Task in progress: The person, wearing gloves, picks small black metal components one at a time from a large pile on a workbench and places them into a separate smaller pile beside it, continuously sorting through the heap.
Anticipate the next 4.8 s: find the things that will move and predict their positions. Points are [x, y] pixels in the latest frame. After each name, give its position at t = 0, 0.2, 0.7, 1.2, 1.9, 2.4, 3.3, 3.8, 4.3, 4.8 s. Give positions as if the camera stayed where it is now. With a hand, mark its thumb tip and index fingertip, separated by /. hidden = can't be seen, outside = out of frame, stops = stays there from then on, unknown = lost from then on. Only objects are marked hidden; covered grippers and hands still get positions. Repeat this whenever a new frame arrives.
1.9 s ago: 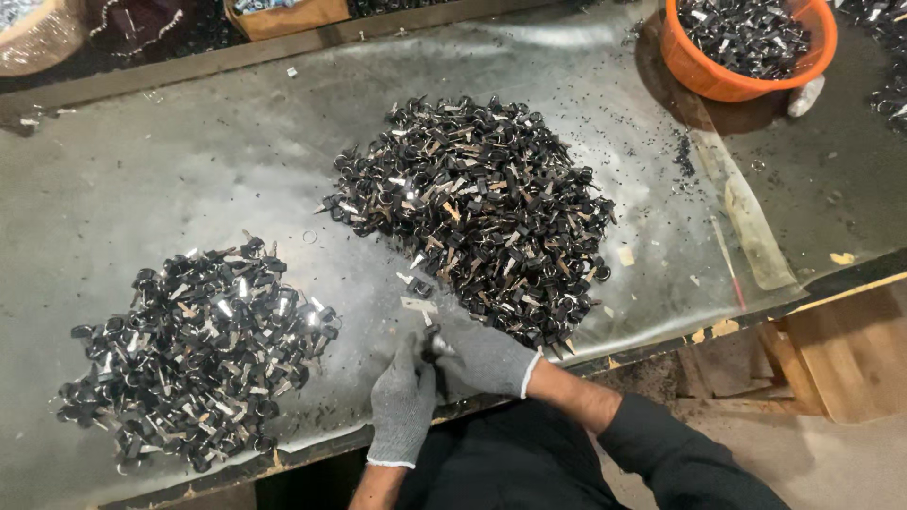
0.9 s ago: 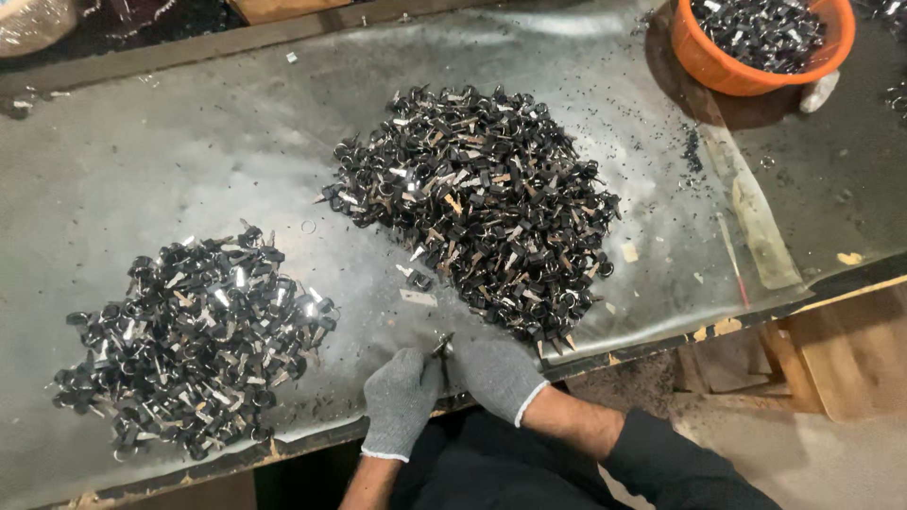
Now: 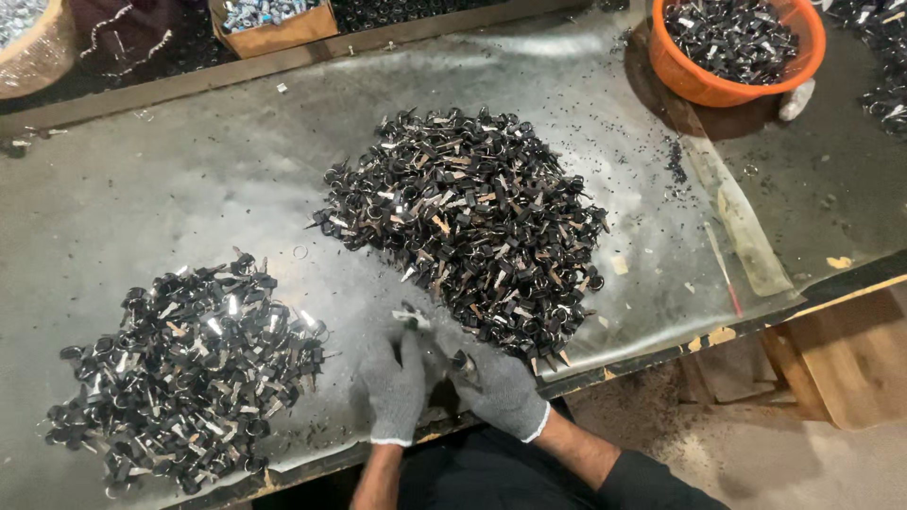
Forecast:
black-headed keys on a ring: [414, 317] [431, 363] [439, 393] [428, 365] [433, 362] [422, 355] [419, 353] stops
small blade tool with wrapped handle: [463, 366] [460, 374] [460, 379] [448, 360] [453, 339] [439, 363] [437, 368] [428, 372] [432, 372] [446, 368]
left hand: [409, 336]/[408, 333] [425, 380]/[423, 357] [442, 409]/[443, 383] [426, 384]/[428, 358] [424, 376]/[425, 358] [421, 376]/[421, 366] [421, 377]/[415, 360] [418, 378]/[416, 362] [416, 374]/[416, 361] [420, 376]/[392, 339]
right hand: [454, 378]/[455, 334] [449, 395]/[438, 345] [445, 404]/[440, 375] [450, 380]/[435, 342] [448, 362]/[465, 343] [442, 379]/[434, 335] [438, 384]/[425, 338] [438, 388]/[426, 341] [437, 385]/[429, 341] [448, 380]/[448, 341]

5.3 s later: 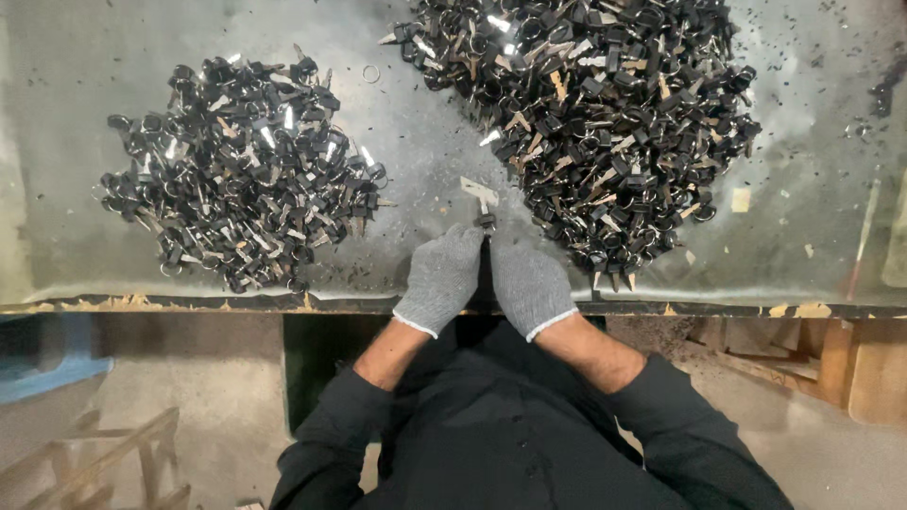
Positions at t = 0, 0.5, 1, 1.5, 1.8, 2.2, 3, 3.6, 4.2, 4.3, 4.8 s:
black-headed keys on a ring: [485, 220] [485, 220] [477, 220] [492, 215] [490, 223] [490, 218] [484, 233] [493, 253] [495, 220] [497, 218] [485, 218]
small blade tool with wrapped handle: [504, 248] [499, 244] [493, 241] [495, 237] [494, 240] [482, 244] [493, 243] [474, 288] [494, 234] stops
left hand: [473, 248]/[478, 237] [477, 247]/[477, 237] [472, 247]/[476, 234] [472, 251]/[474, 238] [467, 249]/[472, 228] [464, 252]/[465, 221] [473, 253]/[468, 252] [487, 245]/[489, 229] [472, 240]/[479, 224] stops
right hand: [511, 246]/[512, 213] [511, 245]/[514, 214] [493, 255]/[509, 244] [485, 256]/[493, 242] [497, 258]/[507, 244] [480, 263]/[490, 253] [495, 243]/[509, 235] [481, 306]/[485, 281] [504, 247]/[514, 237] stops

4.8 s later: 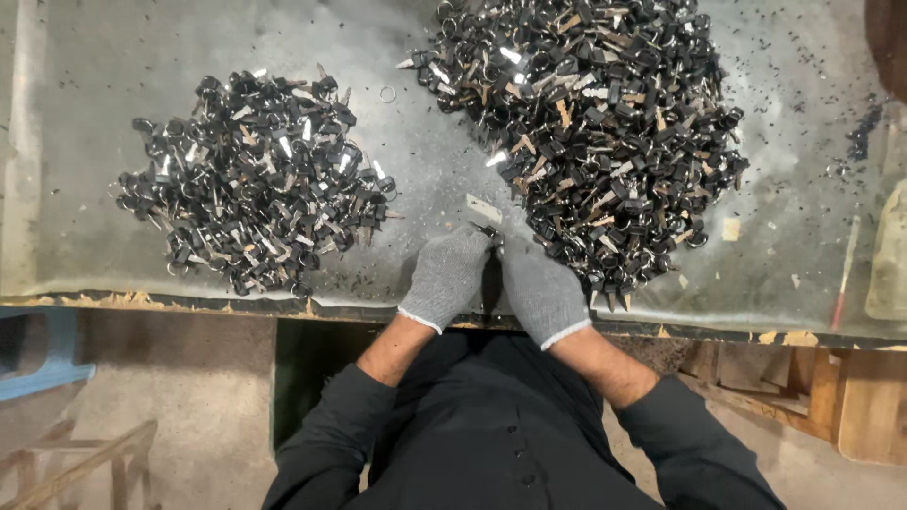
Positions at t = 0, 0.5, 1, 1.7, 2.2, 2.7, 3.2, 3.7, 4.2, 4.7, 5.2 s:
black-headed keys on a ring: [490, 234] [491, 229] [489, 244] [378, 211] stops
black-headed keys on a ring: [505, 154] [505, 154] [505, 154] [500, 163] [507, 240] [503, 231] [496, 232] stops
small blade tool with wrapped handle: [501, 245] [504, 241] [490, 266] [487, 271] [521, 247] [499, 248] [501, 247] [507, 242] [504, 251] stops
left hand: [481, 254]/[485, 245] [476, 258]/[481, 243] [472, 269]/[474, 263] [527, 157]/[498, 134] [499, 258]/[509, 233] [484, 254]/[487, 245] [486, 257]/[487, 245] [478, 248]/[481, 241] [480, 252]/[485, 241] [482, 256]/[483, 234] [476, 262]/[477, 230]
right hand: [509, 260]/[517, 249] [498, 261]/[517, 251] [493, 280]/[503, 255] [489, 290]/[496, 262] [521, 267]/[538, 258] [505, 260]/[517, 258] [503, 261]/[515, 253] [502, 254]/[515, 246] [506, 262]/[519, 243] [507, 256]/[515, 238] [489, 268]/[497, 248]

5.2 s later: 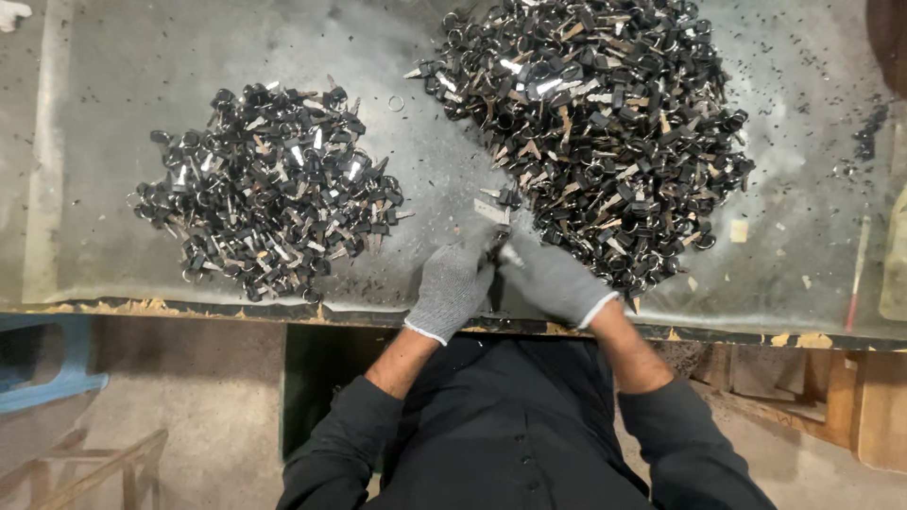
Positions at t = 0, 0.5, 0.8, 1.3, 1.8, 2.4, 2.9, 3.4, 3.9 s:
small blade tool with wrapped handle: [509, 255] [502, 263] [510, 286] [528, 269] [510, 260] [502, 257] [506, 255] hidden hidden
left hand: [486, 266]/[487, 234] [488, 271]/[484, 268] [488, 278]/[494, 257] [490, 258]/[500, 229] [490, 260]/[487, 248] [485, 259]/[490, 246] [484, 256]/[497, 230] [484, 258]/[486, 230] [483, 259]/[485, 242]
right hand: [499, 272]/[506, 252] [511, 268]/[513, 259] [502, 294]/[516, 270] [520, 279]/[534, 265] [505, 270]/[509, 226] [519, 266]/[518, 224] [512, 272]/[512, 244] [518, 267]/[521, 225] [506, 261]/[517, 231]

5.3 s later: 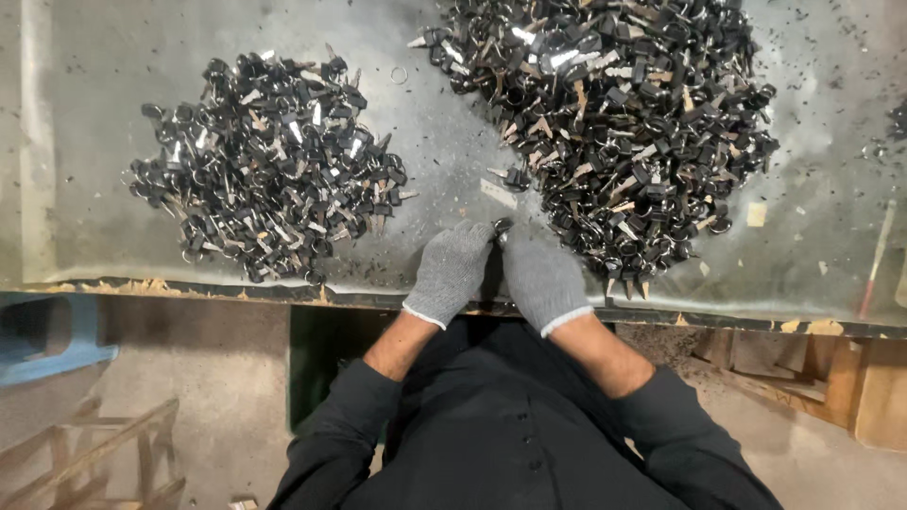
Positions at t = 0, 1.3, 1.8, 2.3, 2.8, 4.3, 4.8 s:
black-headed keys on a ring: [513, 178] [513, 178] [513, 178] [515, 180] [498, 206] [505, 220] [499, 222]
small blade tool with wrapped handle: hidden [506, 258] [504, 245] [514, 256] [514, 249] hidden [527, 218]
left hand: [482, 245]/[486, 235] [486, 257]/[475, 257] [485, 256]/[471, 261] [502, 195]/[495, 182] [487, 238]/[487, 199] [490, 236]/[504, 213] [492, 243]/[496, 222]
right hand: [516, 242]/[524, 228] [518, 270]/[522, 257] [503, 255]/[509, 227] [511, 267]/[528, 206] [513, 262]/[514, 241] [523, 242]/[525, 234] [516, 236]/[543, 236]

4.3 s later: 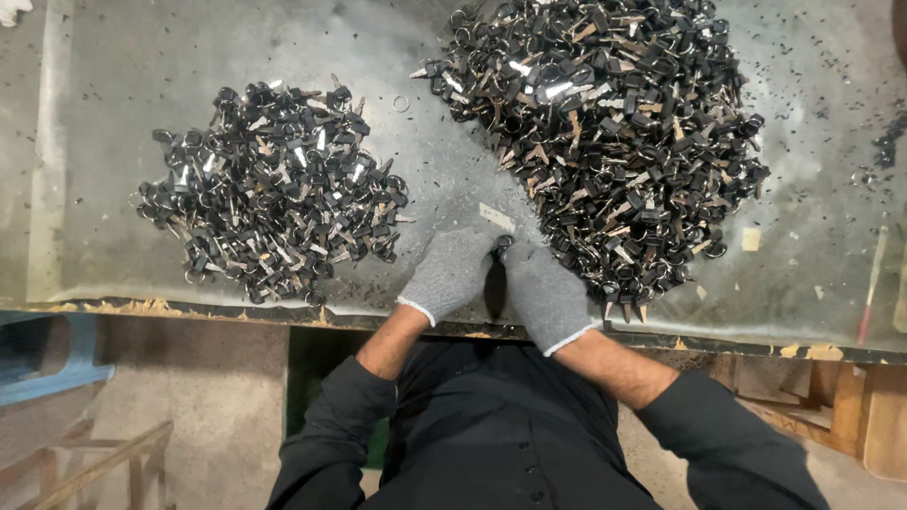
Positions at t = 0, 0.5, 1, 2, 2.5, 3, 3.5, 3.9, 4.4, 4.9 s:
small blade tool with wrapped handle: hidden [525, 242] [512, 258] [519, 247] [506, 265] [486, 301] [510, 258] [505, 266] [521, 268] [512, 259]
left hand: [488, 259]/[503, 236] [491, 266]/[494, 245] [488, 262]/[495, 247] [485, 267]/[487, 239] [491, 278]/[483, 277] [515, 251]/[535, 234] [491, 264]/[496, 245] [486, 265]/[499, 243] [493, 268]/[482, 267] [492, 271]/[486, 272]
right hand: [522, 265]/[524, 257] [515, 259]/[541, 260] [515, 264]/[529, 253] [511, 262]/[518, 251] [511, 268]/[526, 260] [480, 315]/[498, 298] [510, 268]/[527, 262] [518, 269]/[524, 260] [515, 282]/[524, 262] [517, 265]/[533, 259]

